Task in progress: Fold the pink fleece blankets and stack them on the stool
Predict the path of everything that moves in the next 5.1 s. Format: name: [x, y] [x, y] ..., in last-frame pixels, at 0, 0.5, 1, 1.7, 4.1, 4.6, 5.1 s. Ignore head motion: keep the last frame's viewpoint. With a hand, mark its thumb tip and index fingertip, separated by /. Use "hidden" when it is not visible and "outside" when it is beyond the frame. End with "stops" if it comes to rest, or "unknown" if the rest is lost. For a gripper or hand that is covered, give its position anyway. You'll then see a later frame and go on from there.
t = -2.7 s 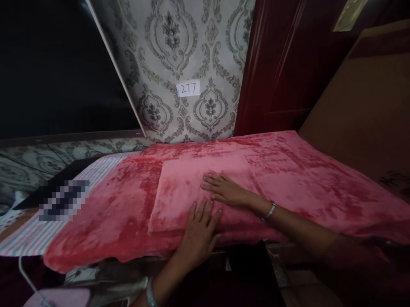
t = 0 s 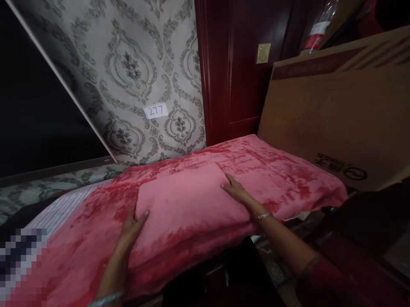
folded pink fleece blanket: [187, 209] [185, 203] [189, 208] [186, 220] hidden hidden hidden
right hand: [222, 184]/[224, 171] [226, 179]/[222, 167] [232, 200]/[229, 191] [235, 208]/[232, 194] unknown

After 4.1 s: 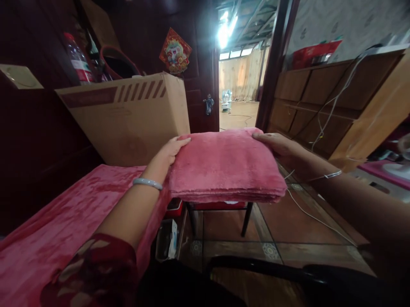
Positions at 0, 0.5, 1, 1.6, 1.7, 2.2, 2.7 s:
folded pink fleece blanket: [225, 164] [227, 165] [230, 172] stops
left hand: [192, 139]/[190, 137] [191, 140]/[190, 140] [219, 163]/[210, 140] [228, 184]/[228, 159] [230, 186]/[233, 169] [220, 192]/[225, 176] [116, 298]/[130, 272]

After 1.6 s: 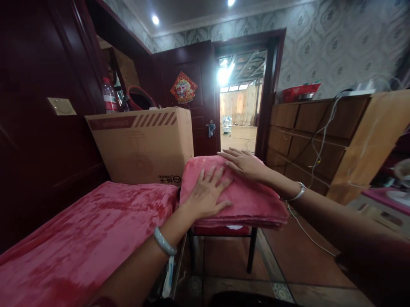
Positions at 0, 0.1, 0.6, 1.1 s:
left hand: [232, 204]/[232, 180] [234, 205]/[236, 190] [225, 211]/[229, 196] outside/[134, 293]
right hand: [224, 163]/[218, 154] [221, 165]/[214, 156] [237, 169]/[233, 158] [210, 244]/[197, 232]

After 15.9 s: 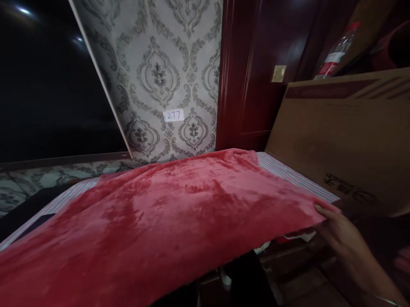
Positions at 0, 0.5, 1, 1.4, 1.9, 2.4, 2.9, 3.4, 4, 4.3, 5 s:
large unfolded pink fleece blanket: [176, 217] [174, 212] [172, 193] [170, 195] [167, 197] [172, 197] [181, 191] [193, 185] [188, 190] [190, 188] [195, 184]
right hand: [311, 207]/[313, 205] [309, 231]/[305, 229] [265, 228]/[254, 228] [253, 198]/[253, 208] [284, 172]/[284, 174] [328, 175]/[327, 173] [301, 171]/[300, 167] [258, 161]/[260, 163] [261, 145]/[262, 145] unknown

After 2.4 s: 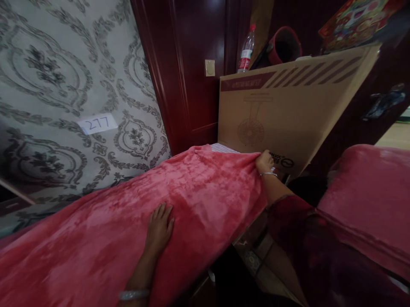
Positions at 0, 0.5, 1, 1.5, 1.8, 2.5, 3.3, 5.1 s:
large unfolded pink fleece blanket: [125, 235] [137, 220] [153, 204] [150, 212] [152, 209] [157, 201] [158, 200] hidden
left hand: [171, 217]/[171, 207] [175, 214]/[172, 201] [182, 196]/[181, 188] [184, 199]/[183, 188] [186, 202]/[184, 188] [185, 200]/[181, 190] [186, 195]/[182, 185] [189, 194]/[187, 183]
right hand: [263, 156]/[263, 155] [246, 157]/[245, 154] [213, 157]/[215, 157] [213, 140]/[214, 141] unknown

